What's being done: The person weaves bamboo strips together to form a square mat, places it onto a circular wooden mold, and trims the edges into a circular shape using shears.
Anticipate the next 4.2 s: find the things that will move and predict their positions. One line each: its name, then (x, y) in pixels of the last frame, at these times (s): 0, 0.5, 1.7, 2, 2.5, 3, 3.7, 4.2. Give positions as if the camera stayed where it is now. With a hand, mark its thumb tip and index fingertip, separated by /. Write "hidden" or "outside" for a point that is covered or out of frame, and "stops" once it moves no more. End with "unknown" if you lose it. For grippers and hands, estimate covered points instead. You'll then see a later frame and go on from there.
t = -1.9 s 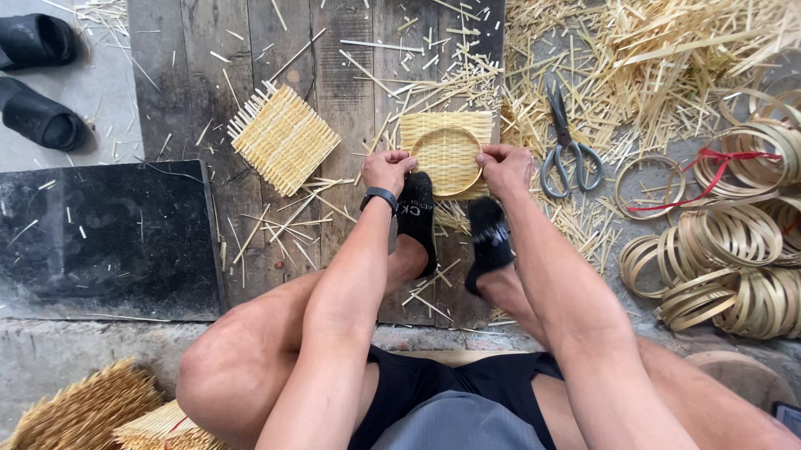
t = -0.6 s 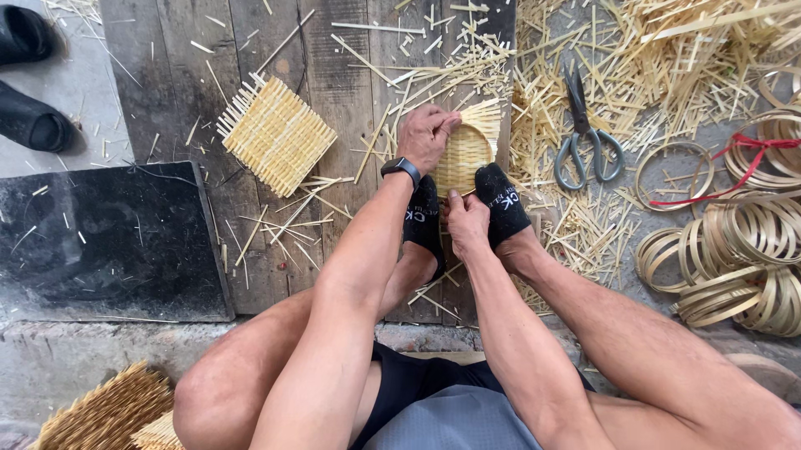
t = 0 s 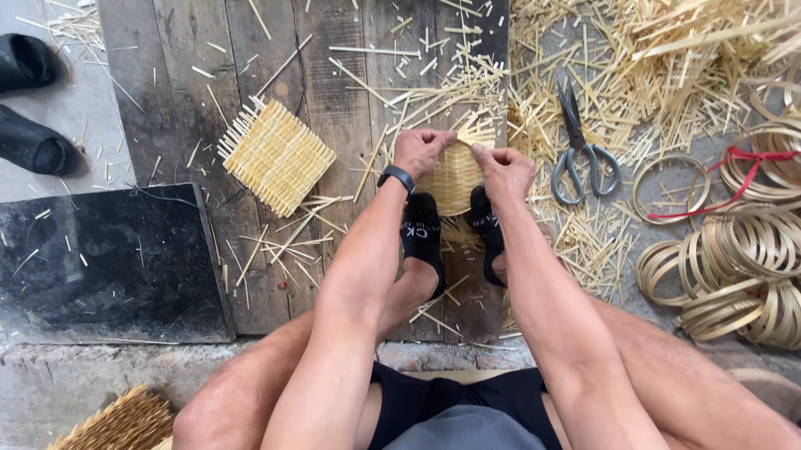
shears with grey-blue handles: (578, 144) (578, 144) (578, 144) (567, 152) (554, 180) (525, 216) (535, 182) (523, 176)
round wooden mold with block handle: hidden hidden (447, 191) (450, 187) (455, 178) (457, 178) (471, 176) (472, 181)
woven bamboo mat: (457, 169) (444, 178) (431, 168) (442, 156) (444, 146) (451, 144) (461, 145) (473, 151)
bamboo ring: (456, 176) (444, 181) (448, 192) (450, 189) (455, 178) (456, 177) (470, 175) (470, 182)
left hand: (451, 134)/(446, 138) (437, 144)/(424, 141) (454, 237)/(451, 229) (460, 197)/(442, 157) (446, 201)/(467, 167) (461, 203)/(467, 164) (487, 195)/(463, 157) (474, 201)/(484, 161)
right hand: (475, 145)/(485, 151) (440, 121)/(446, 122) (576, 200)/(586, 195) (560, 198)/(582, 174) (526, 212)/(543, 211) (500, 228)/(513, 234) (540, 196)/(561, 190) (529, 190)/(554, 185)

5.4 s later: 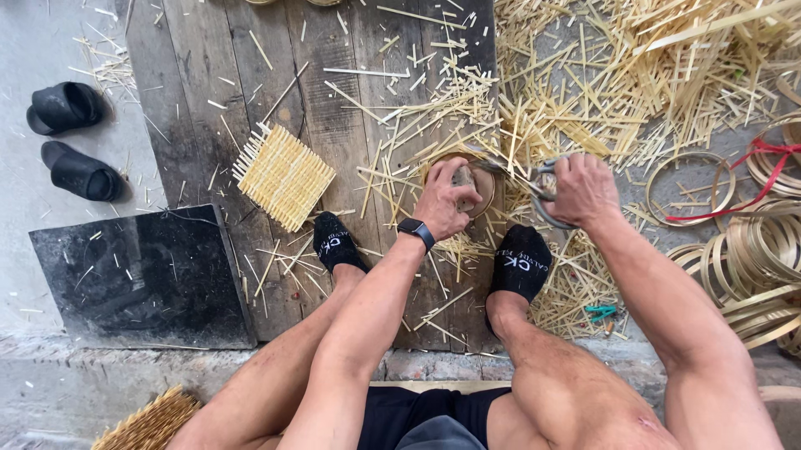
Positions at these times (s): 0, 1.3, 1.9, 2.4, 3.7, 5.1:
shears with grey-blue handles: (528, 184) (531, 181) (523, 174) (577, 153) stops
round wooden mold with block handle: (463, 185) (465, 188) (469, 187) (464, 191) (457, 201) (502, 206)
bamboo ring: (461, 186) (463, 187) (468, 187) (464, 192) (457, 203) outside
left hand: (460, 213)/(475, 202) (482, 211)/(477, 170) (472, 216)/(491, 191) (442, 165)/(434, 158) (437, 218)/(439, 213) (370, 111)/(384, 91)
right hand: (547, 191)/(568, 176) (553, 192)/(570, 181) (537, 196)/(568, 178) (572, 192)/(607, 171) (479, 211)/(483, 216) (512, 211)/(506, 203)

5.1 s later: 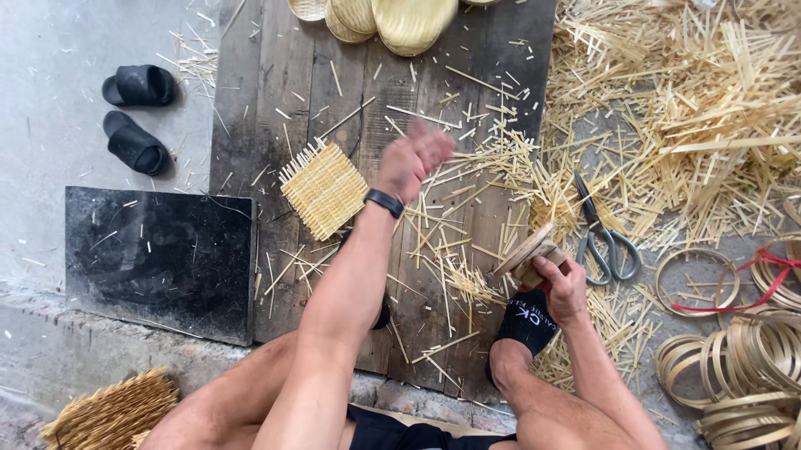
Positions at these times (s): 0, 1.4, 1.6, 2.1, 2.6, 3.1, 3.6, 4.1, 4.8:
round wooden mold with block handle: (529, 255) (483, 233) hidden hidden hidden hidden hidden hidden hidden
woven bamboo mat: (325, 190) (336, 137) (478, 223) (480, 237) (476, 232) (485, 227) stops
bamboo ring: (697, 283) (697, 283) (697, 283) (697, 283) (697, 283) (669, 222) (559, 250) (535, 238) (518, 290)
left hand: (432, 145)/(445, 132) (334, 166)/(334, 157) (463, 255)/(472, 249) (450, 236)/(443, 228) (452, 236)/(445, 226) (485, 227)/(482, 212) (508, 228)/(529, 229) (522, 234)/(516, 234) (496, 197)/(494, 249)
right hand: (540, 260)/(533, 253) (529, 249)/(519, 246) (541, 235)/(520, 234) (514, 248)/(520, 245) (625, 256)/(634, 255) (650, 258)/(654, 255) (589, 246)/(618, 225) (543, 246)/(557, 227) (529, 247)/(516, 236)

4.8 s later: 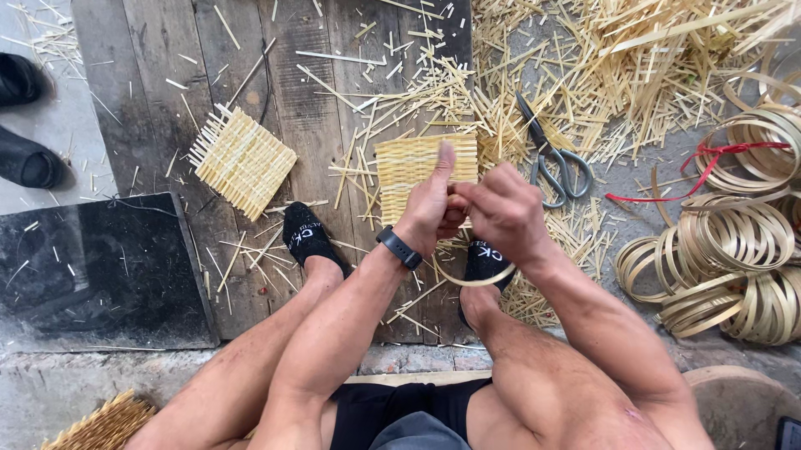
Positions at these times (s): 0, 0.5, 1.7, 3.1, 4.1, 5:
woven bamboo mat: (419, 172) (419, 172) (419, 172) (419, 172) (445, 178) (436, 175)
bamboo ring: (473, 244) (457, 221) (450, 185) (439, 183) stops
left hand: (434, 146)/(443, 204) (430, 171)/(436, 192) (386, 171)/(398, 166) (404, 185)/(396, 181) (436, 156)/(436, 144) (430, 141)/(425, 135)
right hand: (478, 196)/(462, 187) (498, 174)/(479, 190) (494, 187)/(502, 171) (471, 178)/(478, 173) (432, 207)/(432, 228) (459, 151)/(466, 163)

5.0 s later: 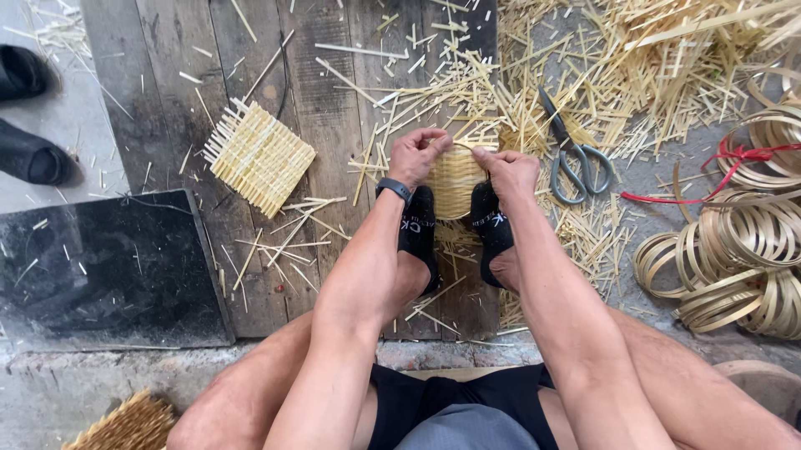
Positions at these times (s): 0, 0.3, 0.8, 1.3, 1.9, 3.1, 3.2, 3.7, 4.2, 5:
shears with grey-blue handles: (567, 145) (567, 145) (567, 145) (567, 145) (560, 162) (542, 190) (534, 187) (529, 177) stops
round wooden mold with block handle: hidden hidden hidden (458, 164) (455, 185) (462, 172) (468, 173) (470, 173) (472, 174) (462, 176)
woven bamboo mat: (457, 175) (452, 182) (451, 181) (487, 180) (462, 152) (467, 130) (472, 130) (475, 137) (481, 137) (469, 138)
bamboo ring: (456, 181) (451, 182) (450, 181) (465, 167) (455, 187) (462, 172) (468, 172) (469, 174) (471, 177) (461, 176)
left hand: (448, 140)/(442, 135) (439, 145)/(413, 139) (421, 155)/(413, 157) (449, 194)/(454, 187) (459, 204)/(455, 166) (484, 195)/(442, 152) (487, 194)/(454, 150) (478, 193)/(474, 149) (464, 196)/(469, 152) (477, 198)/(486, 165)
right hand: (478, 150)/(485, 162) (441, 128)/(450, 135) (439, 128)/(449, 127) (651, 182)/(661, 173) (571, 203)/(582, 178) (532, 212)/(559, 209) (527, 208)/(557, 192) (529, 196)/(562, 180) (550, 185)/(564, 181) (547, 185)/(555, 181)

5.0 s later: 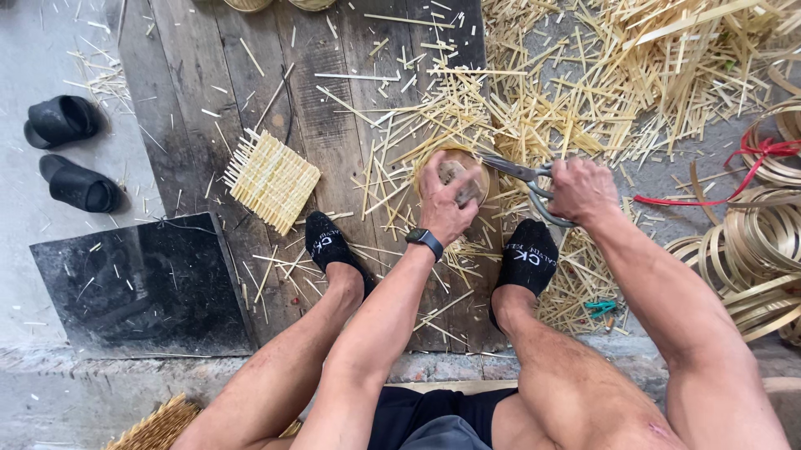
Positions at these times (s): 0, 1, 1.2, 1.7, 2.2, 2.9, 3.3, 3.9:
shears with grey-blue handles: (528, 175) (533, 171) (529, 169) (532, 171) (538, 172) (548, 167) (530, 174) (581, 154)
round wooden mold with block handle: (454, 180) (462, 178) (465, 177) (466, 182) (463, 181) (462, 179) (463, 186) (472, 205)
bamboo ring: (453, 180) (461, 177) (463, 177) (464, 182) (463, 181) (462, 181) (463, 186) (475, 191)
left hand: (473, 200)/(477, 168) (470, 201)/(453, 157) (461, 204)/(461, 157) (458, 208)/(470, 169) (470, 209)/(478, 173) (480, 194)/(428, 162) (465, 213)/(458, 165) (460, 178)/(463, 170)
right hand: (555, 181)/(564, 177) (547, 187)/(574, 172) (559, 184)/(569, 173) (558, 188)/(570, 177) (554, 187)/(573, 181) (555, 186)/(585, 181) (547, 193)/(572, 187) (495, 190)/(497, 186)

